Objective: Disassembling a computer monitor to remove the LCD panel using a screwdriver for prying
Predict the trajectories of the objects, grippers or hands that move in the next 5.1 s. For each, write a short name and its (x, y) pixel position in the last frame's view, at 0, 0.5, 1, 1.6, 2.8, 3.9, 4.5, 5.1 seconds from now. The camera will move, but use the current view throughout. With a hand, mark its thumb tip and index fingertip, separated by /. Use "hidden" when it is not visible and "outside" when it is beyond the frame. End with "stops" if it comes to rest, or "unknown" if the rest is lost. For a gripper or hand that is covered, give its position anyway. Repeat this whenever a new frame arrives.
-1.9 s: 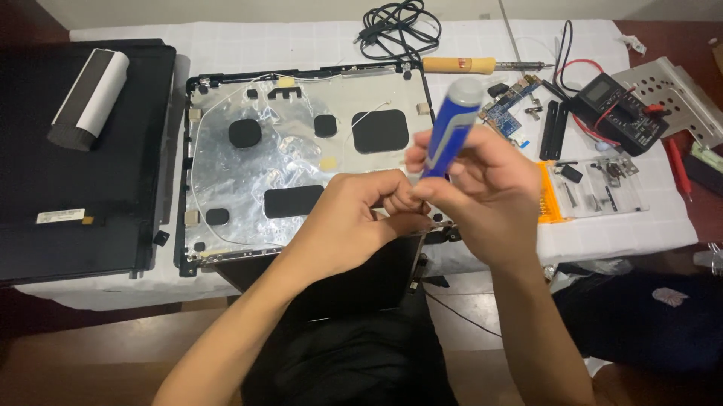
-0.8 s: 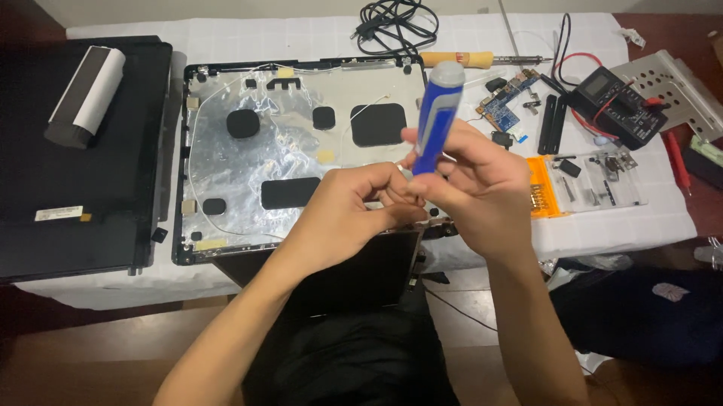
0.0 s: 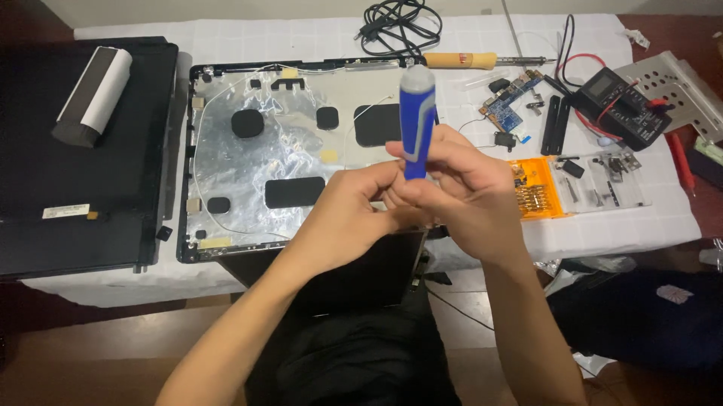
blue and gray screwdriver: (416, 143) (429, 139) (419, 138) (422, 133) (381, 109) (313, 121) (328, 130) (328, 129)
left hand: (428, 213)/(403, 216) (424, 212)/(438, 170) (420, 208)/(430, 201) (419, 205)/(417, 203) (403, 176)/(405, 169) (321, 182)/(323, 176) (323, 187)/(325, 184) (323, 187)/(326, 185)
right hand: (399, 184)/(398, 146) (415, 186)/(412, 141) (427, 170)/(405, 151) (416, 171)/(401, 150) (418, 229)/(416, 226) (432, 233)/(412, 222) (423, 230)/(424, 234) (426, 221)/(416, 228)

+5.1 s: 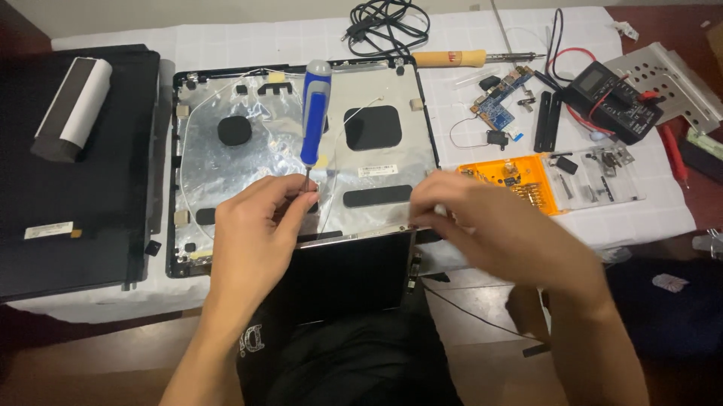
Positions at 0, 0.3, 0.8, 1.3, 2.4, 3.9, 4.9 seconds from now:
blue and gray screwdriver: (313, 135) (312, 136) (267, 126) (132, 177) (127, 180) (126, 186) (136, 186)
left hand: (311, 195)/(313, 192) (313, 194)/(313, 191) (296, 192)/(292, 192) (188, 238)/(202, 236) (180, 241)/(188, 243) (187, 246)/(187, 226) (184, 248)/(186, 230)
right hand: (417, 226)/(407, 233) (480, 165)/(473, 174) (476, 163)/(468, 175) (221, 222)/(211, 206) (132, 227)/(151, 210) (145, 212)/(124, 203) (146, 215)/(123, 205)

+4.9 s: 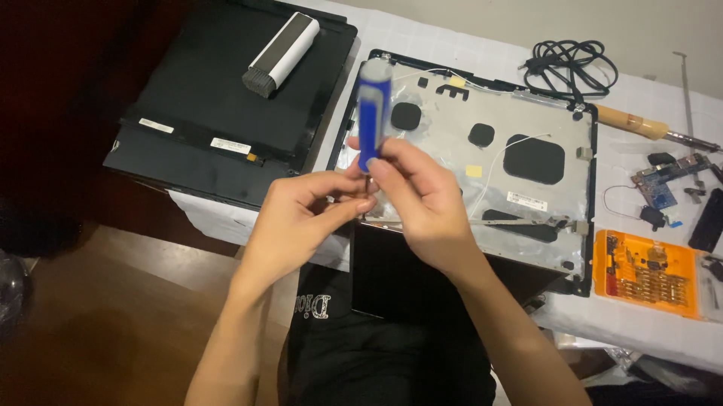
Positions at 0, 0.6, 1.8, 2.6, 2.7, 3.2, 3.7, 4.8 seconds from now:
blue and gray screwdriver: (371, 138) (380, 140) (370, 127) (324, 67) (337, 56) (409, 139) stops
long thin metal hinge bracket: (480, 222) (480, 222) (490, 221) (502, 210) (513, 206) (554, 212) (560, 215) (507, 187)
left hand: (368, 204)/(371, 189) (379, 210)/(360, 209) (371, 198)/(372, 190) (361, 142)/(364, 129) (362, 135)/(366, 121) (377, 171)/(385, 168) (428, 182)/(437, 170) (393, 169)/(394, 170)
right hand: (374, 165)/(351, 150) (365, 176)/(358, 141) (378, 219)/(371, 226) (406, 190)/(393, 189) (414, 185)/(401, 181) (449, 186)/(432, 168) (446, 187)/(431, 166) (442, 186)/(427, 166)

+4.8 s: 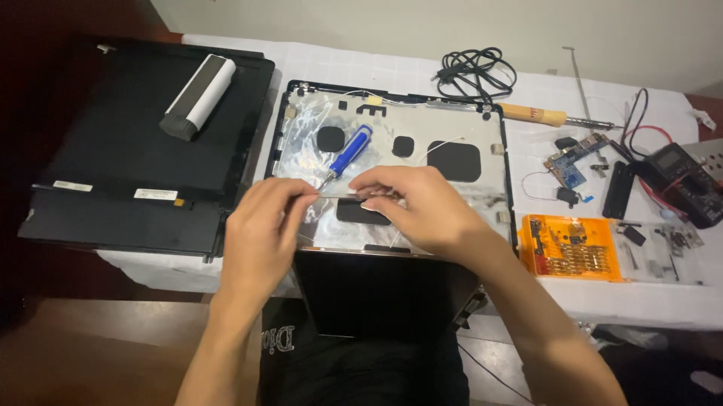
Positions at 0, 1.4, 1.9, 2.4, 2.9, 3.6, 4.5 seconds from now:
long thin metal hinge bracket: (407, 197) (411, 210) (409, 218) (395, 218) (390, 219) (389, 218) hidden
left hand: (313, 194)/(315, 194) (481, 223)/(508, 215) (418, 216)/(421, 190) (359, 214)/(361, 209) (319, 227)/(331, 236) (312, 229)/(315, 219) (252, 221)/(258, 214)
right hand: (367, 201)/(351, 185) (504, 223)/(489, 226) (568, 222)/(562, 229) (522, 230)/(516, 217) (466, 272)/(457, 254) (472, 222)/(474, 213) (499, 219)/(501, 183)

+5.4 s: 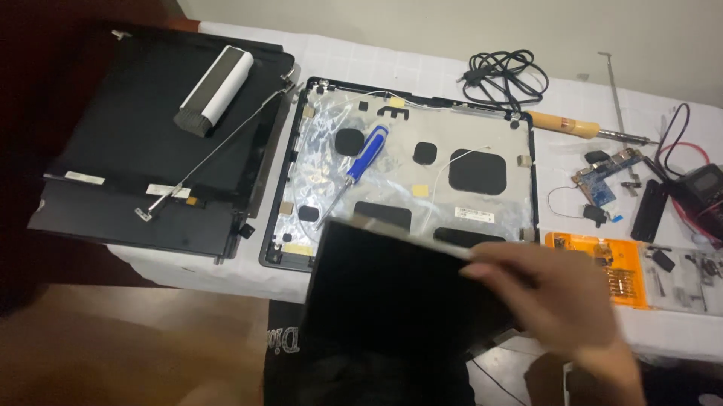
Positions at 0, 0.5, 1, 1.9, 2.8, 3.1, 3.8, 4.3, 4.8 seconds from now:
blue and gray screwdriver: (357, 168) hidden hidden (371, 172) (338, 163) (277, 135) stops
LCD panel: (412, 299) (466, 155) (466, 154) (512, 60) (504, 62) (494, 48) (478, 30) (461, 92) (442, 112)
right hand: (476, 273)/(473, 260) (608, 187)/(594, 184) (573, 174)/(557, 172) (630, 96)/(604, 101) (629, 106)/(612, 111) (603, 109)/(591, 114) (618, 102)/(583, 108) (540, 200)/(543, 164) (502, 210)/(506, 165)

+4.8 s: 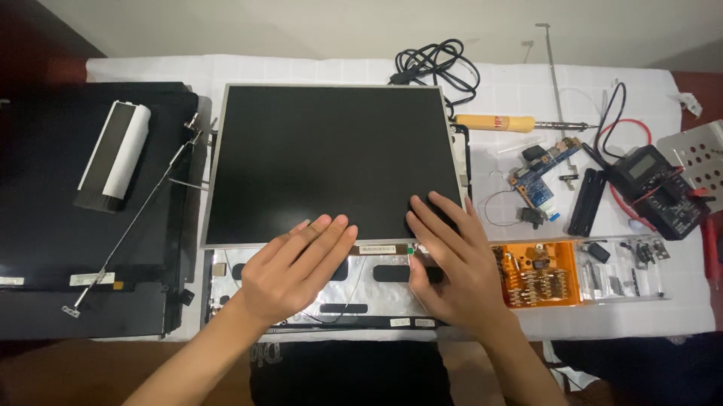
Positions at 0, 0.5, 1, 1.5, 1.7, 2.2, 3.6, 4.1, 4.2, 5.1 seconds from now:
blue and gray screwdriver: (190, 184) (190, 184) (190, 184) (190, 184) (190, 184) (190, 184) (184, 181) (223, 167) (223, 189) (221, 250)
LCD panel: (336, 165) (334, 158) (331, 156) (321, 157) (314, 152) (344, 163) (374, 226) (352, 220) (340, 231) (306, 204)
left hand: (330, 239)/(352, 233) (328, 238)/(353, 230) (325, 233)/(350, 227) (332, 228)/(349, 221) (298, 185)/(328, 185) (350, 91)/outside (193, 185)/(189, 183) (209, 183)/(225, 181) (212, 200)/(223, 201) (244, 249)/(223, 232)
right hand: (411, 256)/(404, 217) (411, 255)/(396, 213) (432, 244)/(407, 210) (414, 238)/(430, 200) (440, 209)/(511, 138) (487, 199)/(469, 218) (476, 185)/(471, 196) (354, 106)/(378, 110) (323, 109)/(339, 106) (479, 123)/(457, 123)

